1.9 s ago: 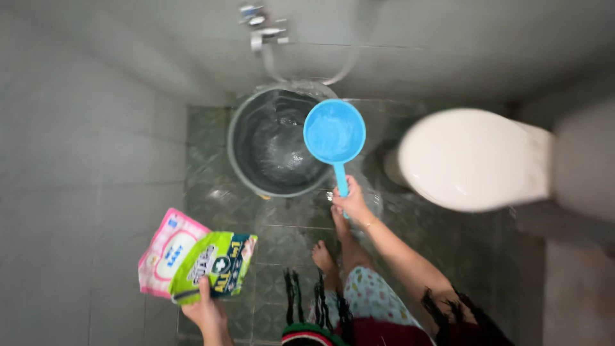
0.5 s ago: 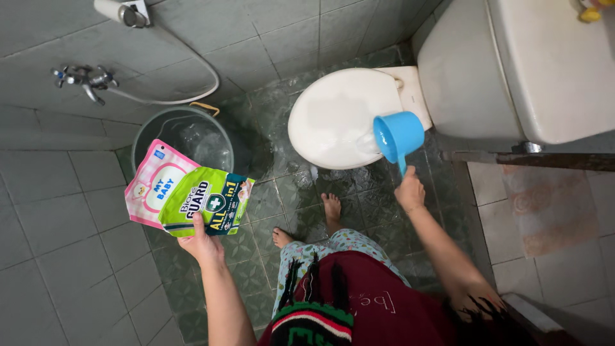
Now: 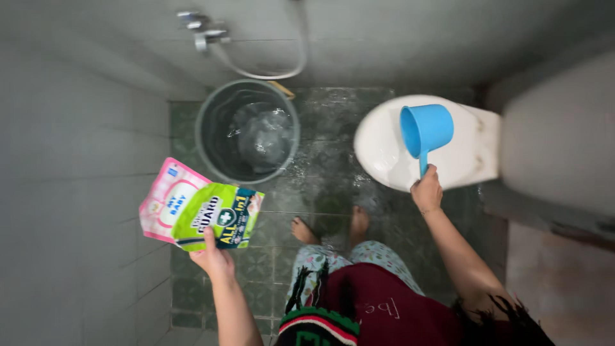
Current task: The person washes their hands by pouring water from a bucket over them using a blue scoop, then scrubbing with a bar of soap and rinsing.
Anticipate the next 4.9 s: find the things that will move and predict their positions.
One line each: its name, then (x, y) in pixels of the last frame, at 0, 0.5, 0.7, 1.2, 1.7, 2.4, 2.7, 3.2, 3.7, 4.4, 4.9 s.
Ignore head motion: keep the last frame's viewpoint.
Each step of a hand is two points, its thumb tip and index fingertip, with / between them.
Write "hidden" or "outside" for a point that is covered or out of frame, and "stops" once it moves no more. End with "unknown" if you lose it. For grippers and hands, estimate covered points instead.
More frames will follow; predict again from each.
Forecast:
blue plastic water scoop: (427, 130) (264, 101) (277, 100) (247, 109) (381, 119) (467, 82) (438, 69) (385, 121) (293, 132) (267, 83) (240, 109)
green and pink refill pouches: (201, 208) (149, 252) (148, 262) (163, 252) (186, 165) (192, 191) (187, 194) (166, 203) (129, 241) (133, 277) (132, 277)
left hand: (210, 227)/(196, 222) (168, 262)/(158, 264) (160, 261)/(148, 262) (178, 264)/(168, 266) (216, 187)/(208, 182) (209, 215)/(198, 213) (204, 218)/(193, 216) (189, 226)/(178, 224) (156, 260)/(147, 260) (149, 279)/(140, 282) (144, 278)/(137, 279)
right hand: (418, 180)/(429, 166) (287, 121)/(285, 113) (282, 125)/(280, 114) (265, 157)/(267, 144) (399, 186)/(403, 171) (454, 116)/(457, 114) (445, 109)/(446, 105) (415, 153)/(414, 133) (336, 165)/(329, 152) (283, 100)/(285, 92) (272, 130)/(270, 116)

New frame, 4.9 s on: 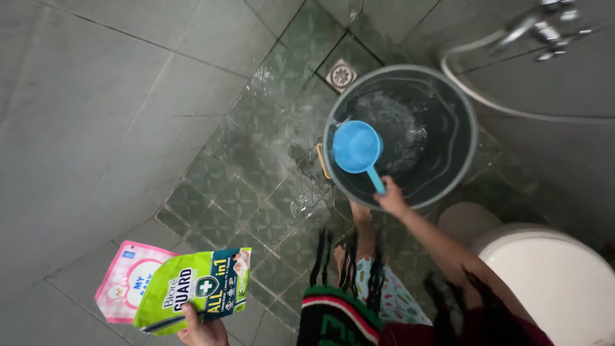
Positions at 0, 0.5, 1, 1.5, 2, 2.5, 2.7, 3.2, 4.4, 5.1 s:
blue plastic water scoop: (357, 147) (290, 167) (424, 277) outside outside outside outside (173, 338) (347, 167) (312, 199)
green and pink refill pouches: (174, 286) outside outside outside outside outside outside hidden hidden hidden
left hand: (187, 307)/(178, 291) outside (260, 332)/(252, 322) outside outside (461, 287)/(445, 262) (366, 292)/(385, 291) (201, 261)/(211, 261) (165, 230)/(166, 221) (196, 231)/(201, 222)
right hand: (373, 192)/(381, 176) (311, 213)/(319, 200) outside/(434, 332) outside outside outside outside outside (340, 187)/(353, 181) (344, 251)/(347, 230)

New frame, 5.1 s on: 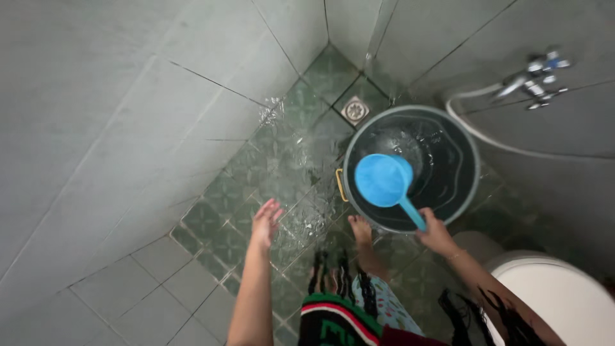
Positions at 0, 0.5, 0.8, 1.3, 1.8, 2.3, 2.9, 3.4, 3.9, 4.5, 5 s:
blue plastic water scoop: (383, 181) (307, 196) (268, 172) (233, 158) (237, 151) (229, 149) (169, 215) (148, 241) (429, 172) (395, 153) (323, 216)
left hand: (272, 206)/(273, 200) (297, 216)/(301, 206) (311, 236)/(305, 210) (291, 199)/(282, 195) (288, 196)/(272, 180) (269, 191)/(295, 183) (214, 192)/(217, 189) (181, 221)/(183, 224) (262, 206)/(262, 202) (275, 234)/(273, 232) (268, 232)/(269, 225)
right hand: (416, 228)/(419, 209) (346, 263)/(349, 248) (295, 248)/(300, 222) (292, 185)/(282, 183) (284, 185)/(275, 195) (277, 191)/(272, 197) (243, 244)/(248, 230) (232, 255)/(231, 245) (410, 202)/(422, 197) (399, 190)/(405, 180) (386, 253)/(375, 232)

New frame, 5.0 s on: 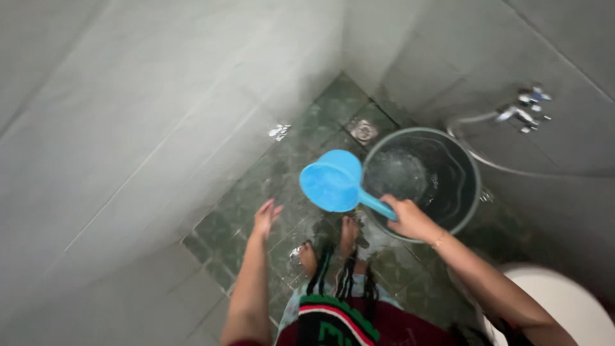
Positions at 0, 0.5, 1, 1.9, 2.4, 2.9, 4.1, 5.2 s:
blue plastic water scoop: (332, 182) (206, 222) (313, 202) (440, 232) (407, 203) (381, 153) (425, 133) (401, 171)
white bar of soap: hidden hidden hidden (182, 31) (211, 1) (307, 145) (310, 64) (201, 6)
left hand: (278, 202)/(278, 197) (202, 231)/(207, 232) (268, 211)/(268, 203) (241, 51)/(200, 16) (211, 20)/outside (277, 127)/(317, 116) (325, 84)/(297, 32) outside/(158, 2)
right hand: (390, 220)/(381, 199) (253, 252)/(252, 232) (342, 240)/(345, 223) (443, 289)/(451, 280) (422, 272)/(429, 261) (413, 234)/(428, 210) (439, 226)/(457, 205) (424, 253)/(435, 235)

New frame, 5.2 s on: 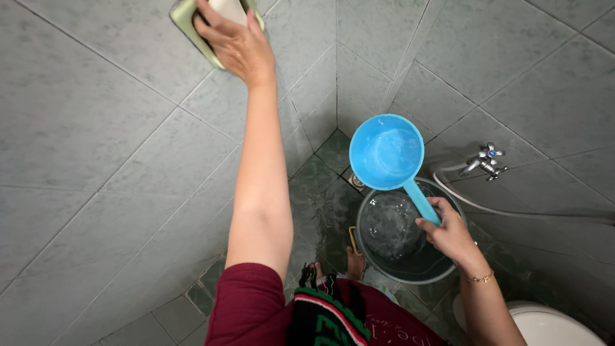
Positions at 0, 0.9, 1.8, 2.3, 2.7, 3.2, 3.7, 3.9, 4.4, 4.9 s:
blue plastic water scoop: (386, 153) (370, 156) (366, 157) (344, 151) (313, 143) (387, 137) (381, 182) (378, 166) (348, 154) (351, 110)
white bar of soap: (228, 12) (211, 26) (223, 23) hidden hidden hidden hidden hidden hidden hidden
left hand: (251, 12)/(197, 4) (230, 16)/(190, 7) (217, 64)/(191, 54) (308, 165)/(317, 163) (292, 157)/(302, 150) (300, 166)/(303, 170) (275, 198)/(273, 195) (266, 196)/(268, 193) (296, 173)/(304, 170) (323, 159)/(328, 165)
right hand: (416, 220)/(422, 205) (404, 222)/(408, 205) (402, 222)/(405, 206) (387, 218)/(388, 194) (356, 204)/(357, 185) (389, 186)/(397, 178) (376, 193)/(391, 190) (379, 194)/(386, 186) (368, 212)/(375, 201) (344, 178)/(353, 170)

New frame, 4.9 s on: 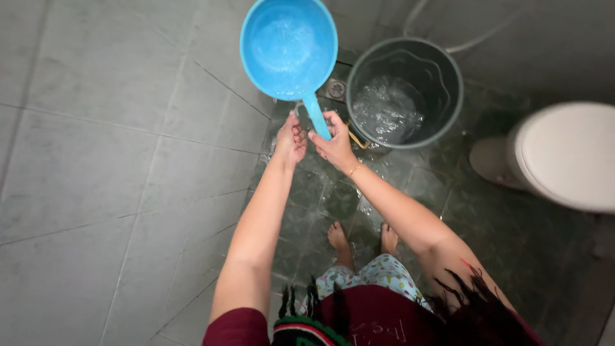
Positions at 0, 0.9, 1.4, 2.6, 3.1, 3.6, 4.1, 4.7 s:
blue plastic water scoop: (288, 49) (567, 125) outside (366, 87) (362, 122) (344, 113) (433, 173) (527, 234)
left hand: (292, 116)/(300, 121) (502, 157)/(514, 174) (536, 192)/(537, 195) (260, 140)/(261, 145) (263, 164)/(264, 164) (286, 144)/(285, 140) (372, 139)/(371, 132) (409, 159)/(407, 154)
right hand: (310, 134)/(318, 121) (521, 183)/(534, 176) (591, 256)/(611, 263) (371, 138)/(379, 135) (363, 135)/(369, 131) (381, 161)/(381, 148) (441, 243)/(444, 227) (502, 253)/(503, 253)

